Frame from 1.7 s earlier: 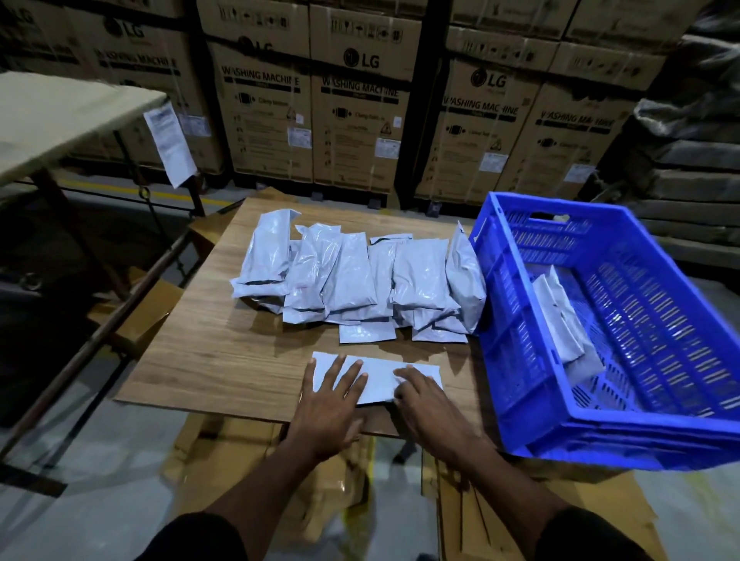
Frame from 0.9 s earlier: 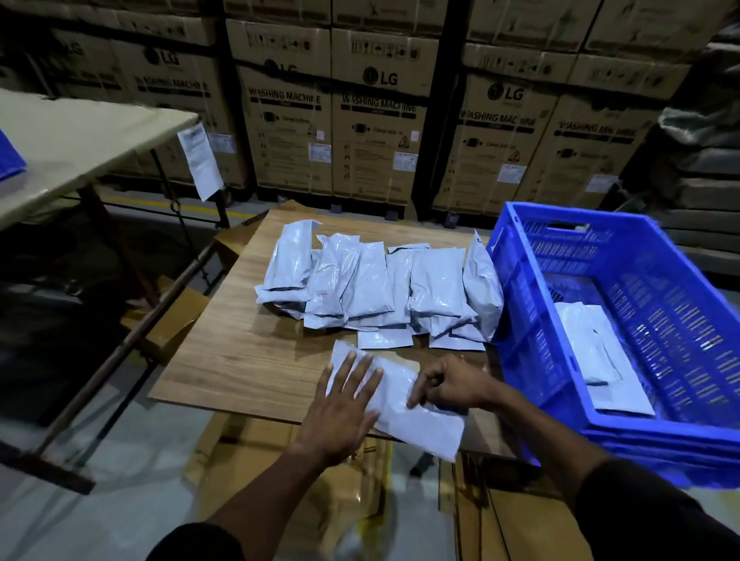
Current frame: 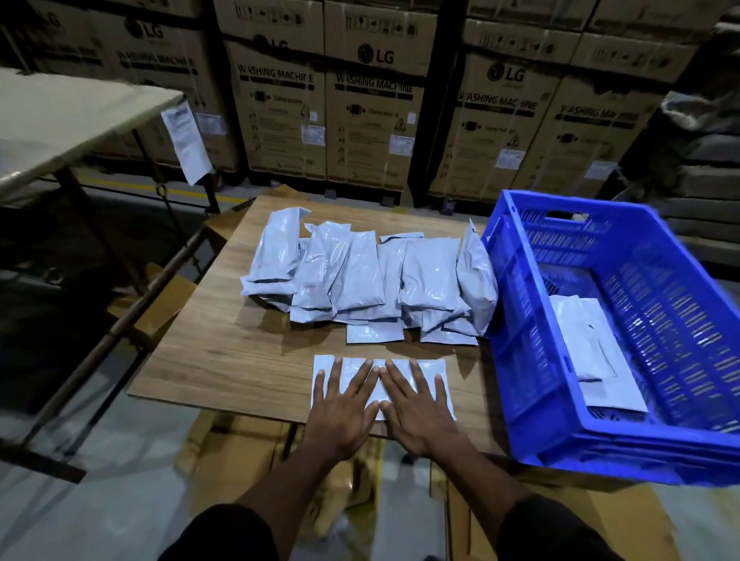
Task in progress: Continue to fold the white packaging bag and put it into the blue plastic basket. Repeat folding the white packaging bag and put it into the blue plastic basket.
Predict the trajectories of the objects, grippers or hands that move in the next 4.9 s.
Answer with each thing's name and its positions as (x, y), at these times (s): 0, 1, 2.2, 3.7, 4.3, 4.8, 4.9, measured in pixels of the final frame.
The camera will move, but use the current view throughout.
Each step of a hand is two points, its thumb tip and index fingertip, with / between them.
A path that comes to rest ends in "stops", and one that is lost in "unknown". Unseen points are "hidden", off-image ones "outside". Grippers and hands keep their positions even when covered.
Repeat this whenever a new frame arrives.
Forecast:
white packaging bag: (382, 387) (382, 388) (377, 374) (671, 321) (662, 327) stops
left hand: (376, 398)/(371, 376) (374, 406)/(359, 371) (339, 410)/(358, 375) (465, 421)/(452, 383) (472, 410)/(456, 383) stops
right hand: (385, 401)/(382, 367) (390, 399)/(398, 365) (403, 440)/(384, 420) (674, 329)/(655, 322) (654, 339)/(649, 335) (664, 344)/(655, 342) (658, 342)/(651, 339)

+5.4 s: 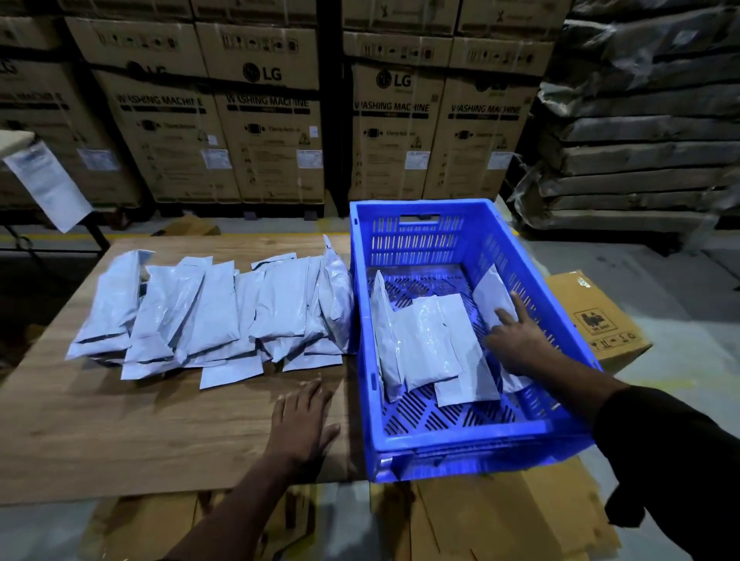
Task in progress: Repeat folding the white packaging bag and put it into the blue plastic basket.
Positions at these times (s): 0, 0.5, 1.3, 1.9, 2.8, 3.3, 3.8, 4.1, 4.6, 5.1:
bunch of white packaging bags: (441, 347) (435, 346) (408, 336) (400, 339) (410, 340) (399, 347) (405, 348) (400, 348) (398, 349) (394, 359)
left hand: (334, 440)/(324, 416) (336, 425)/(328, 388) (336, 425)/(327, 390) (336, 436)/(328, 411) (335, 435)/(327, 413) (335, 437)/(328, 416) (335, 419)/(328, 384) (334, 421)/(327, 384) (322, 428)/(320, 403) (231, 441)/(230, 430)
right hand: (496, 344)/(493, 343) (429, 346)/(446, 316) (400, 338)/(418, 292) (396, 329)/(389, 332) (401, 343)/(411, 311) (386, 319)/(399, 317) (380, 325)/(393, 307) (365, 328)/(389, 308) (379, 305)/(391, 311) (258, 290)/(265, 288)

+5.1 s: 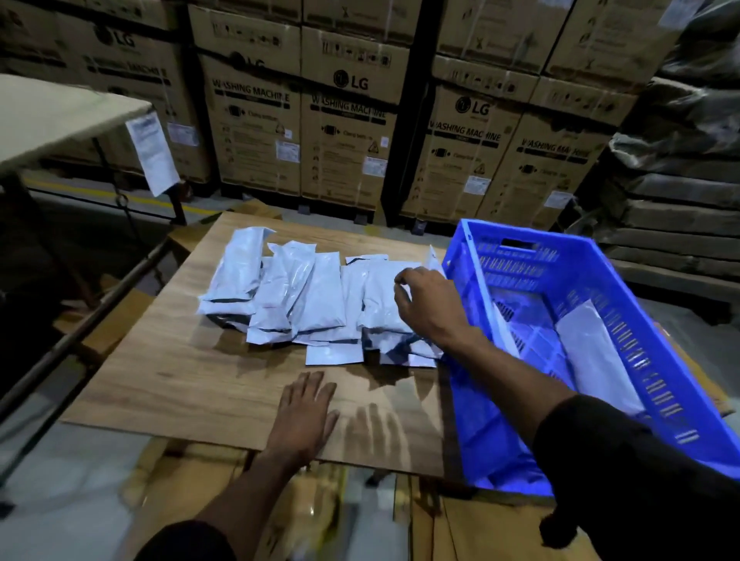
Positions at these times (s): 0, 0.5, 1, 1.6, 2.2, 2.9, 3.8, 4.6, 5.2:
white packaging bag: (387, 295) (390, 296) (388, 302) (346, 411) (345, 410) (350, 411) (347, 403) (343, 409) (343, 410)
left hand: (332, 419)/(324, 409) (325, 411)/(324, 385) (322, 414)/(308, 367) (329, 433)/(320, 408) (342, 418)/(340, 383) (341, 414)/(335, 385) (340, 432)/(339, 385) (329, 424)/(320, 406) (328, 423)/(323, 401)
right hand: (400, 285)/(401, 284) (352, 317)/(378, 299) (372, 344)/(391, 310) (374, 437)/(357, 407) (350, 423)/(351, 399) (365, 432)/(362, 395) (366, 433)/(363, 387) (349, 427)/(349, 401) (345, 426)/(352, 398)

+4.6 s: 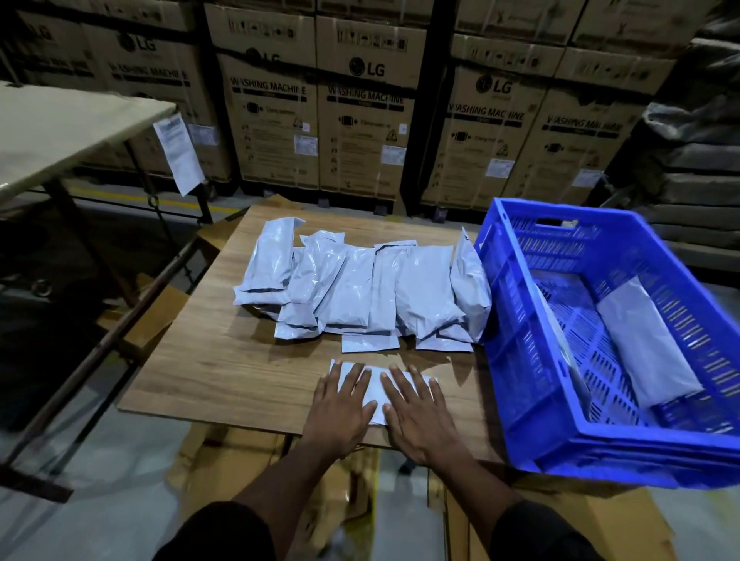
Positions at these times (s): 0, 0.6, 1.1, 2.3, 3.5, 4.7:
white packaging bag: (382, 393) (381, 394) (381, 392) (380, 388) (372, 407) (374, 398)
left hand: (369, 408)/(358, 391) (368, 406)/(361, 387) (365, 400)/(357, 385) (368, 426)/(356, 407) (360, 428)/(349, 399) (363, 424)/(353, 394)
right hand: (390, 410)/(388, 385) (386, 409)/(390, 382) (393, 426)/(395, 405) (405, 376)/(399, 374) (381, 422)/(387, 379) (383, 426)/(387, 391)

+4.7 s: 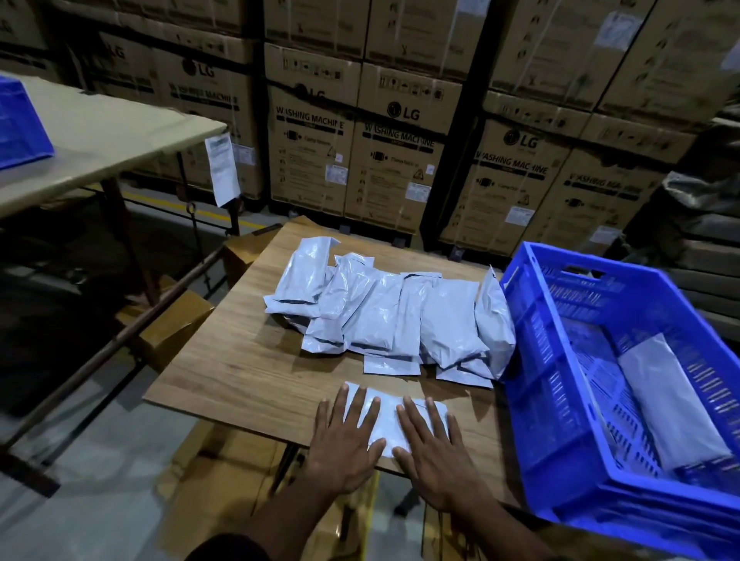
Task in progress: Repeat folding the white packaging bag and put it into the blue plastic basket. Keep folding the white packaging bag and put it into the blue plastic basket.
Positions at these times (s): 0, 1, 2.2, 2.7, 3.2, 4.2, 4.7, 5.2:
white packaging bag: (391, 422) (388, 408) (600, 304) (667, 388) (669, 398) stops
left hand: (378, 448)/(369, 416) (346, 424)/(372, 393) (428, 440)/(422, 402) (462, 444)/(449, 412) (459, 449)/(450, 407) (423, 447)/(404, 429) (383, 431)/(385, 395) (381, 431)/(384, 395)
right hand: (398, 452)/(404, 417) (417, 447)/(408, 418) (607, 319)/(596, 299) (673, 394)/(650, 383) (665, 408)/(648, 395) (546, 278)/(537, 278) (430, 350)/(444, 319) (456, 328)/(464, 309)

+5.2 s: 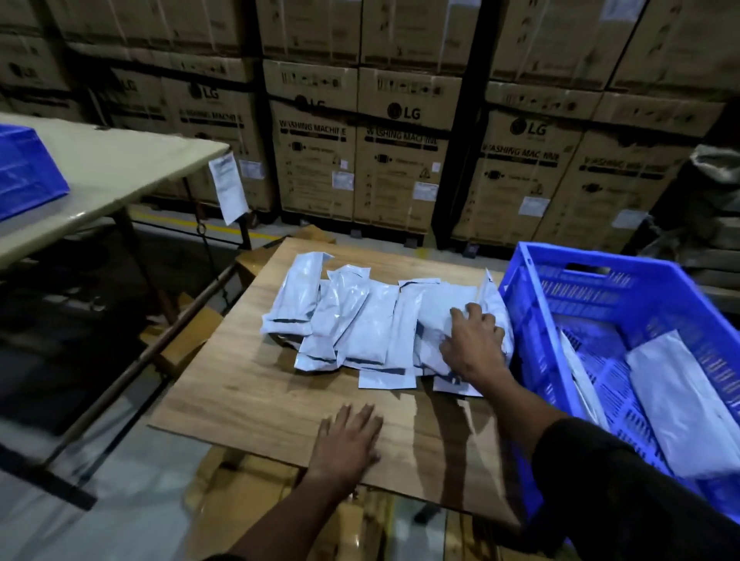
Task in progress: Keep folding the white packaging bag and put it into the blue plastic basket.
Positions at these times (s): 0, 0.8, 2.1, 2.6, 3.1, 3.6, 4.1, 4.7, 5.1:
white packaging bag: (449, 324) (390, 435) (400, 443) (399, 445) (401, 440) (399, 443) (400, 445) (395, 436) (396, 431)
left hand: (376, 449)/(379, 410) (378, 459)/(367, 433) (370, 452)/(361, 435) (369, 454)/(364, 429) (381, 444)/(366, 415) (386, 456)/(382, 431) (384, 457)/(379, 429) (389, 466)/(375, 411) (387, 471)/(374, 412)
right hand: (448, 340)/(456, 319) (427, 462)/(402, 434) (398, 467)/(406, 446) (387, 453)/(401, 420) (397, 448)/(400, 415) (402, 454)/(403, 421) (402, 465)/(409, 423) (416, 479)/(418, 460) (408, 466)/(412, 454)

